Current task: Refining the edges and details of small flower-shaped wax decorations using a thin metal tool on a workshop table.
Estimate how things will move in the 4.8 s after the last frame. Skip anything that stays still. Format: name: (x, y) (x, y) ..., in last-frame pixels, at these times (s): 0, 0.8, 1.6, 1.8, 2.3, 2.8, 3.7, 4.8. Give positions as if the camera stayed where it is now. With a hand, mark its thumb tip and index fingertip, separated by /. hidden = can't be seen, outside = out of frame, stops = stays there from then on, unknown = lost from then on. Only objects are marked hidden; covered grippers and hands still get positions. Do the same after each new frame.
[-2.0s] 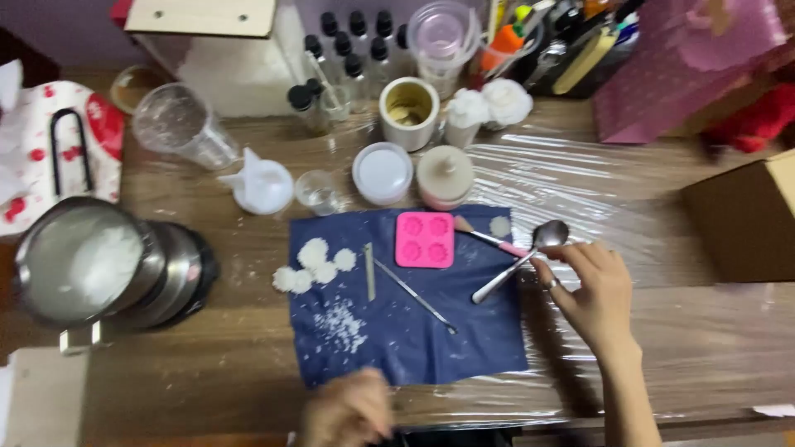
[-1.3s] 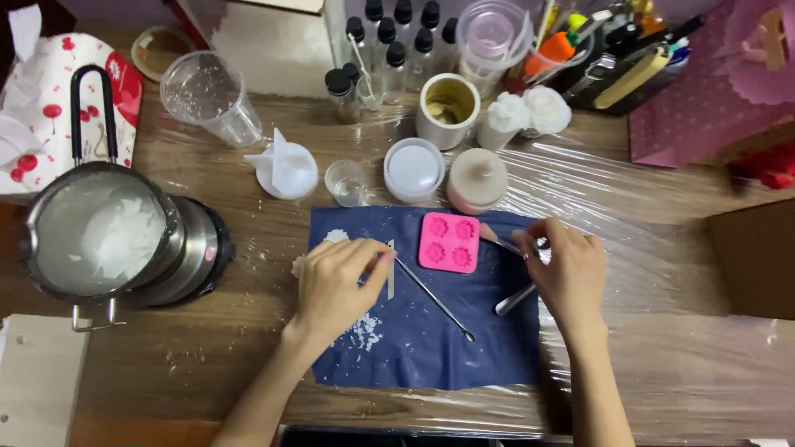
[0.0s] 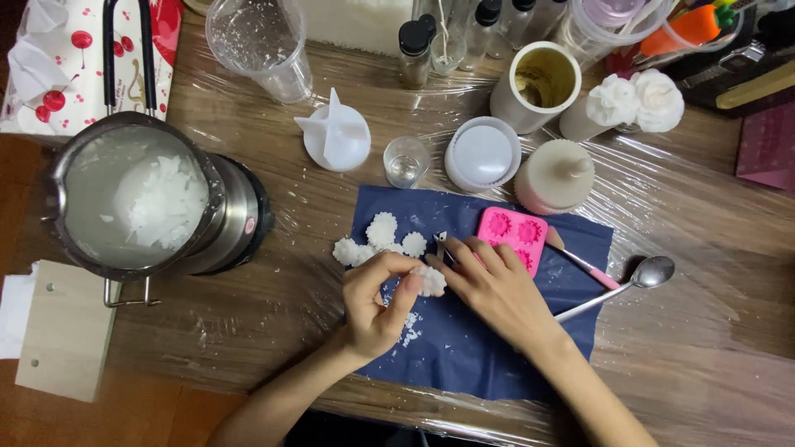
white wax flower: (430, 282) (419, 242) (528, 308) (515, 283) (528, 293) (529, 312) (480, 328) (485, 342)
flat metal blade: (441, 248) hidden hidden (667, 348) (639, 337) (637, 365) (528, 349) (518, 351)
left hand: (417, 269)/(430, 272) (401, 245)/(419, 224) (620, 411)/(643, 300) (578, 320)/(616, 279) (598, 377)/(642, 284) (605, 432)/(594, 323) (505, 355)/(501, 310) (508, 358)/(506, 312)
right hand: (454, 259)/(442, 261) (441, 263)/(439, 262) (726, 367)/(707, 356) (683, 357)/(688, 350) (655, 346)/(637, 328) (666, 386)/(634, 368) (539, 354)/(535, 347) (526, 360)/(525, 350)

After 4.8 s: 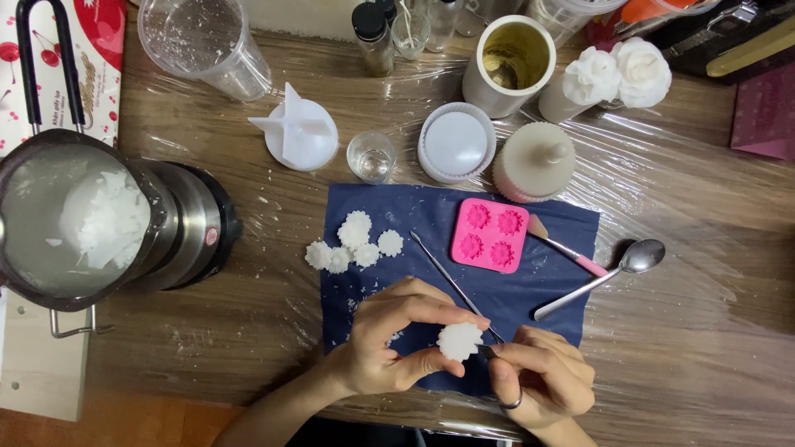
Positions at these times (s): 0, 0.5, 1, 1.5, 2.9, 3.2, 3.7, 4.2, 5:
white wax flower: (460, 340) (460, 340) (459, 333) (463, 335) (417, 320) (414, 310) (448, 309) (459, 315) (463, 344)
flat metal blade: (488, 351) (489, 352) (486, 347) (485, 352) (507, 346) (505, 347) (495, 341) (506, 333) (521, 351)
left hand: (465, 368)/(464, 318) (466, 365)/(464, 316) (467, 360)/(467, 309) (463, 361)/(471, 310) (448, 316)/(455, 325) (437, 322)/(453, 314) (455, 322)/(462, 277) (463, 341)/(476, 293) (471, 363)/(464, 322)
right hand: (495, 361)/(497, 349) (496, 360)/(497, 349) (497, 357)/(494, 355) (499, 356)/(494, 362) (516, 355)/(517, 342) (517, 356)/(517, 342) (506, 346)/(508, 332) (505, 339)/(508, 334) (511, 361)/(516, 356)

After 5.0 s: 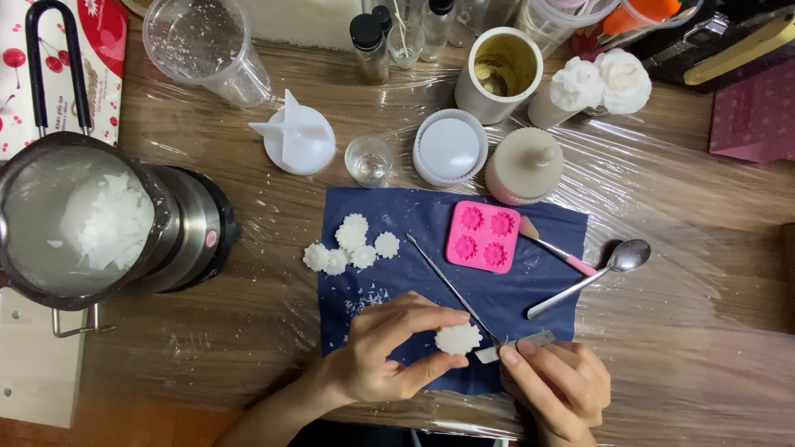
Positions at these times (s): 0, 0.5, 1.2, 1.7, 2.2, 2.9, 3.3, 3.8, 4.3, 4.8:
white wax flower: (458, 338) (461, 342) (461, 345) (460, 345) (464, 344) (458, 329) (459, 333) (463, 338) (463, 342) (453, 312)
flat metal blade: (514, 346) (515, 347) (514, 348) (506, 345) (503, 344) (513, 343) (511, 343) (507, 343) (503, 342) (508, 322)
left hand: (467, 356)/(459, 316) (469, 363)/(464, 317) (469, 367)/(463, 319) (470, 371)/(464, 320) (475, 374)/(466, 320) (464, 347)/(459, 305) (465, 352)/(462, 308) (470, 361)/(468, 314) (473, 371)/(463, 320) (448, 321)/(470, 290)
right hand: (505, 356)/(510, 351) (506, 358)/(508, 353) (506, 355)/(507, 353) (502, 351)/(499, 344) (505, 354)/(499, 343) (512, 344)/(507, 349) (509, 343)/(503, 346) (501, 352)/(502, 344) (503, 356)/(498, 341) (513, 328)/(515, 321)

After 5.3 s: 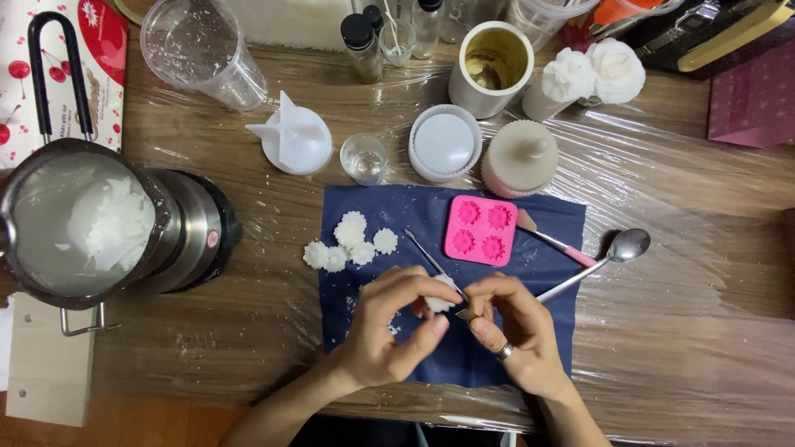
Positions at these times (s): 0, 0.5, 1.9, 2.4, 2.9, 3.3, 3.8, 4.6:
white wax flower: (440, 294) (441, 298) (452, 292) (461, 296) (444, 310) (442, 321) (450, 334) (447, 346)
flat metal blade: (468, 315) (469, 303) hidden hidden hidden (503, 349) (487, 343) (475, 355)
left hand: (445, 317)/(458, 305) (451, 311)/(452, 322) (464, 304)/(454, 310) (473, 308)/(462, 316) (448, 315)/(452, 299) (449, 342)/(450, 302) (461, 366)/(469, 309) (458, 377)/(466, 319)
right hand: (474, 323)/(471, 293) (479, 312)/(488, 280) unknown

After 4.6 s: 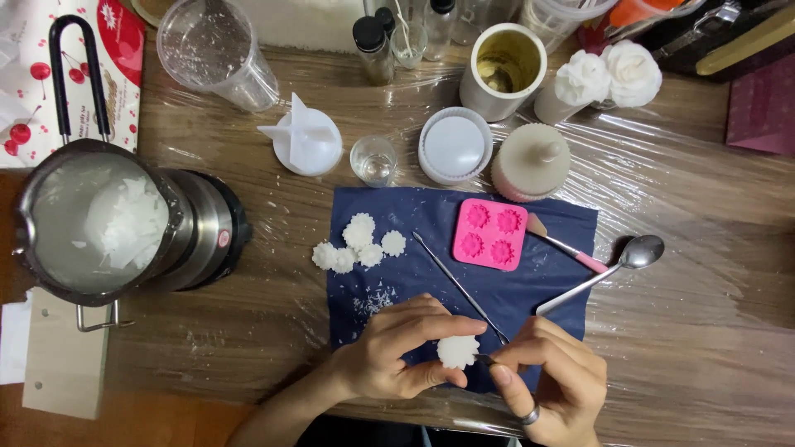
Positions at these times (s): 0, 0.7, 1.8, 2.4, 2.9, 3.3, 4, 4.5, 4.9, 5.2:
flat metal blade: (486, 360) (488, 357) (479, 356) (481, 353) (480, 363) (473, 371) (470, 361) (468, 358) (469, 353) (500, 354)
left hand: (468, 382)/(477, 324) (461, 377)/(457, 318) (463, 373)/(456, 319) (470, 373)/(463, 325) (465, 376)/(445, 325) (463, 375)/(441, 326) (462, 373)/(444, 321) (465, 372)/(445, 326) (471, 368)/(447, 326) (463, 373)/(459, 318)
right hand: (495, 364)/(496, 369) (494, 364)/(495, 364) (485, 363)/(486, 359) (487, 360)/(487, 360) (489, 364)/(493, 357) (479, 373)/(488, 362) (493, 357)/(485, 358) (502, 347)/(481, 356) (499, 344)/(480, 351) (505, 362)/(506, 349)

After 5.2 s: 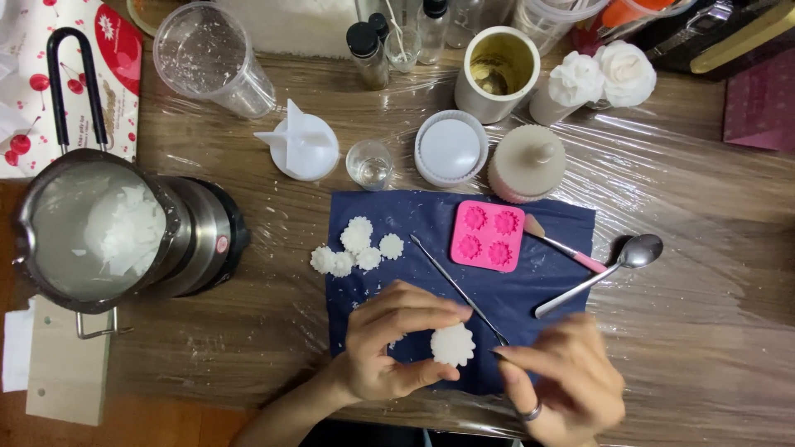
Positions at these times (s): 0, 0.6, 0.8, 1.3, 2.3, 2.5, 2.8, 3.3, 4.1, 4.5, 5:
flat metal blade: (498, 355) (486, 359) (485, 356) (489, 360) (484, 358) (483, 358) (479, 358) (478, 358) (479, 354) (491, 363) (475, 368)
right hand: (502, 363)/(503, 350) (491, 365)/(493, 354) (490, 364)/(492, 352) (493, 368)/(493, 355) (487, 364)/(490, 352) (487, 365)/(490, 352) (486, 368)/(488, 353) (485, 367)/(486, 353) (481, 361)/(486, 359) (500, 364)/(502, 359) (506, 374)/(491, 356)

